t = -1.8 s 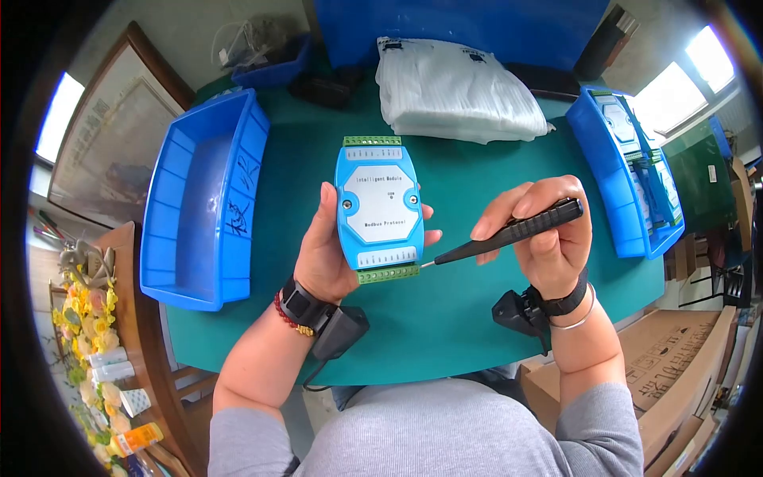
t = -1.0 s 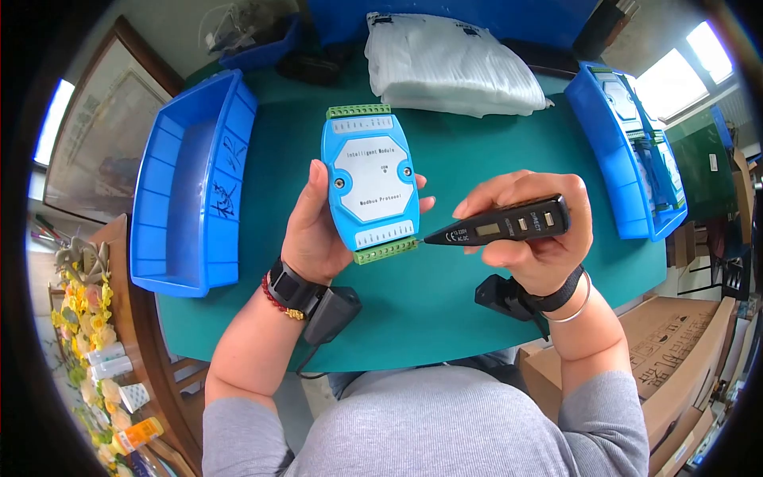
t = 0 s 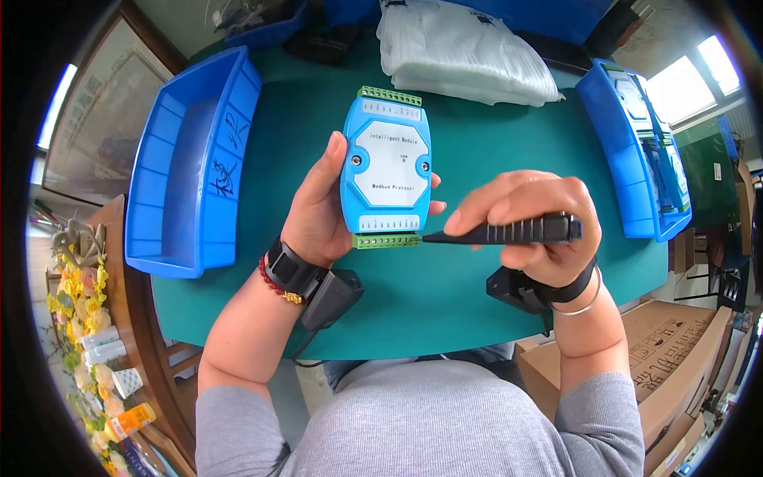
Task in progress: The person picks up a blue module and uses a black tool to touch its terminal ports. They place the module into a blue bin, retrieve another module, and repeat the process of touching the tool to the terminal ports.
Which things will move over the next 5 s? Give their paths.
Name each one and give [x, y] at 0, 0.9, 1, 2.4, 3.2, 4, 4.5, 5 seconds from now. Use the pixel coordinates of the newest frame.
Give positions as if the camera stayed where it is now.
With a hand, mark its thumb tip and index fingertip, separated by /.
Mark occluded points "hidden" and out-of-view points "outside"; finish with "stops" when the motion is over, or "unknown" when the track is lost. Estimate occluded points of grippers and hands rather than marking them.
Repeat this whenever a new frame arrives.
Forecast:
black voltage tester pen: [503, 233] [489, 253] [489, 243] [509, 238] [472, 279] [478, 262] [469, 257] [473, 271]
left hand: [324, 123]/[409, 130] [324, 121]/[410, 131] [326, 120]/[409, 132] [326, 120]/[406, 126] [355, 129]/[417, 147] [337, 121]/[415, 136] [358, 129]/[414, 147] [353, 128]/[419, 145]
right hand: [477, 269]/[492, 212] [473, 285]/[479, 238] [464, 275]/[481, 229] [495, 282]/[520, 200] [457, 309]/[465, 267] [461, 297]/[471, 250] [432, 286]/[457, 244] [459, 316]/[469, 267]

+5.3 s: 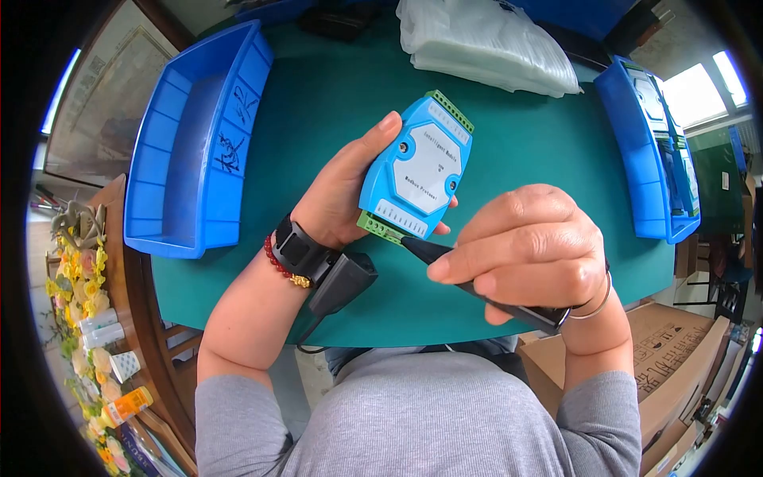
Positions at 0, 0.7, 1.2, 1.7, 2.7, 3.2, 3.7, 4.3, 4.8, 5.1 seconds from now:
blue module with green terminals: [420, 168] [421, 167] [422, 170] [420, 165] [420, 167] [421, 166] [385, 122] [392, 126] stops
black voltage tester pen: [479, 284] [527, 254] [482, 276] [523, 244] [522, 251] [488, 256] [515, 176] [517, 172] [512, 165] [516, 159]
left hand: [386, 108]/[444, 136] [390, 108]/[441, 135] [395, 111]/[440, 143] [392, 107]/[440, 135] [393, 110]/[440, 137] [393, 110]/[437, 137] [347, 95]/[391, 99] [366, 98]/[395, 102] [360, 98]/[381, 99] [363, 99]/[394, 101]
right hand: [467, 304]/[487, 282] [501, 311]/[520, 251] [458, 311]/[477, 259] [510, 308]/[518, 227] [518, 310]/[528, 234] [459, 289]/[481, 238] [501, 181]/[523, 146] [498, 184]/[517, 137] [502, 177]/[518, 141] [516, 164]/[521, 135]

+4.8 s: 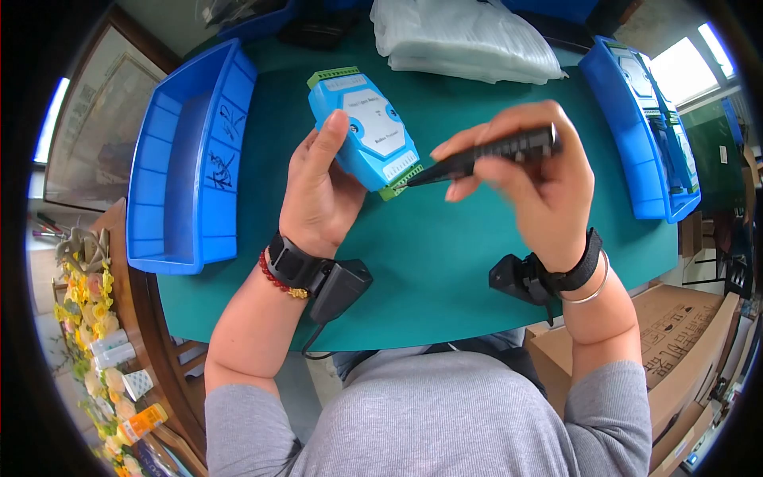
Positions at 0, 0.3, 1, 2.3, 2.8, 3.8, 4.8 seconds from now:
blue module with green terminals: [364, 130] [368, 132] [360, 125] [363, 112] stops
black voltage tester pen: [484, 156] [487, 150] [491, 142] [542, 114] [540, 107] [523, 149] [536, 117]
left hand: [333, 107]/[359, 104] [336, 107]/[370, 105] [322, 106]/[352, 102] [308, 110]/[355, 96] stops
right hand: [473, 169]/[488, 131] [487, 155]/[492, 125] [506, 135]/[499, 114] [564, 121]/[556, 92] [568, 111]/[554, 86] [514, 163]/[532, 124] [569, 121]/[555, 88]

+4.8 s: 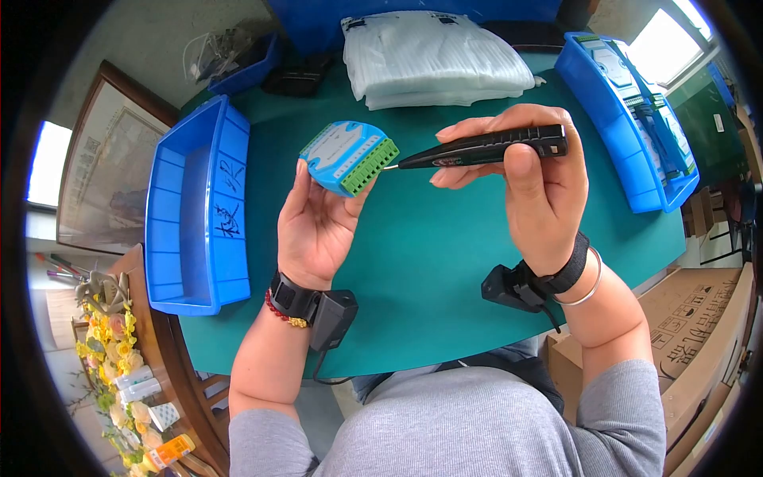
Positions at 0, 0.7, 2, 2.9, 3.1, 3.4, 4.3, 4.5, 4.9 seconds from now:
blue module with green terminals: [347, 157] [348, 158] [349, 157] [348, 157] [350, 157] [349, 157] [319, 150] [314, 152] [379, 169]
black voltage tester pen: [482, 149] [475, 153] [467, 175] [468, 162] [460, 174] [458, 188] [490, 124] [447, 177] [466, 180]
left hand: [297, 163]/[337, 142] [298, 165]/[335, 146] [296, 165]/[334, 147] [296, 164]/[336, 145] [297, 165]/[337, 146] [298, 165]/[335, 147] [288, 167]/[306, 137] [295, 187]/[298, 140] [373, 226]/[340, 132]
right hand: [513, 147]/[498, 115] [496, 154]/[488, 120] [471, 188]/[474, 150] [503, 167]/[483, 133] [477, 189]/[468, 145] [464, 208]/[465, 159] [522, 104]/[502, 107] [448, 129]/[441, 145] [452, 137]/[443, 146]

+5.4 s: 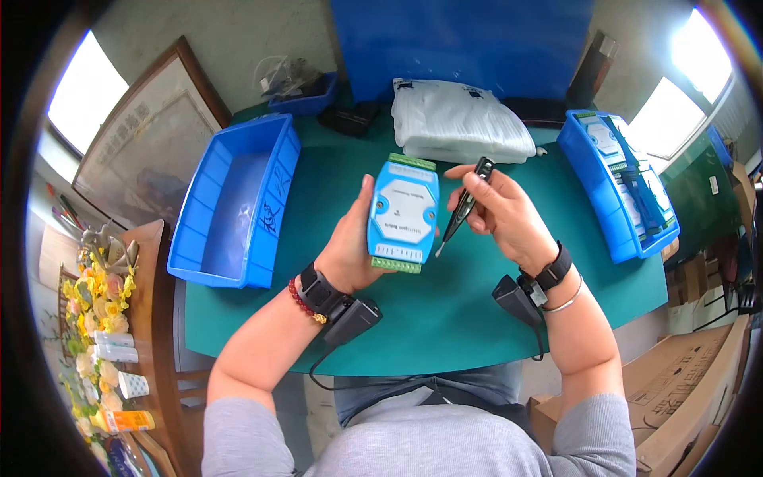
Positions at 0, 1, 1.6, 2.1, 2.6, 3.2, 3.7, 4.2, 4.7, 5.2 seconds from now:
blue module with green terminals: [404, 213] [381, 215] [391, 226] [384, 224] [388, 227] stops
black voltage tester pen: [465, 203] [458, 234] [453, 262] [450, 271] [441, 276] [454, 269] [440, 276] [443, 259] [443, 264] [442, 271]
left hand: [368, 173]/[424, 187] [335, 182]/[395, 187] [346, 188]/[400, 199] [345, 185]/[401, 196] [350, 186]/[403, 200] [350, 186]/[401, 197] [352, 187]/[402, 198] stops
right hand: [469, 175]/[455, 176] [480, 250]/[459, 222] [428, 291]/[435, 253] [438, 302]/[437, 265] [431, 301]/[427, 268] [434, 298]/[440, 267] [429, 303]/[426, 266] [423, 291]/[437, 248] [429, 290]/[430, 254] [419, 288]/[425, 255]

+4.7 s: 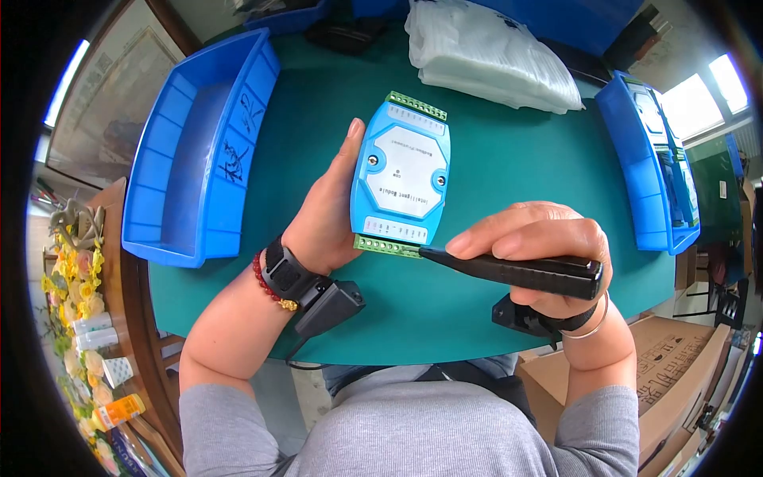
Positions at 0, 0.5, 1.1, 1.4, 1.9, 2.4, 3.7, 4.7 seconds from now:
blue module with green terminals: [402, 174] [408, 177] [399, 166] [404, 173] [408, 180] [408, 180] [413, 176] [417, 187]
black voltage tester pen: [510, 270] [504, 276] [547, 240] [506, 278] [499, 303] [517, 256] [521, 251] [494, 314]
left hand: [348, 119]/[420, 137] [357, 118]/[423, 138] [341, 118]/[411, 131] [348, 118]/[419, 136] [358, 121]/[426, 142] [359, 124]/[426, 142] [361, 121]/[427, 139] [373, 127]/[438, 151]
right hand: [483, 307]/[492, 251] [463, 297]/[480, 250] [511, 275]/[544, 214] [480, 310]/[487, 265] [465, 320]/[476, 282] [478, 291]/[502, 233] [477, 297]/[518, 220] [467, 330]/[474, 298]

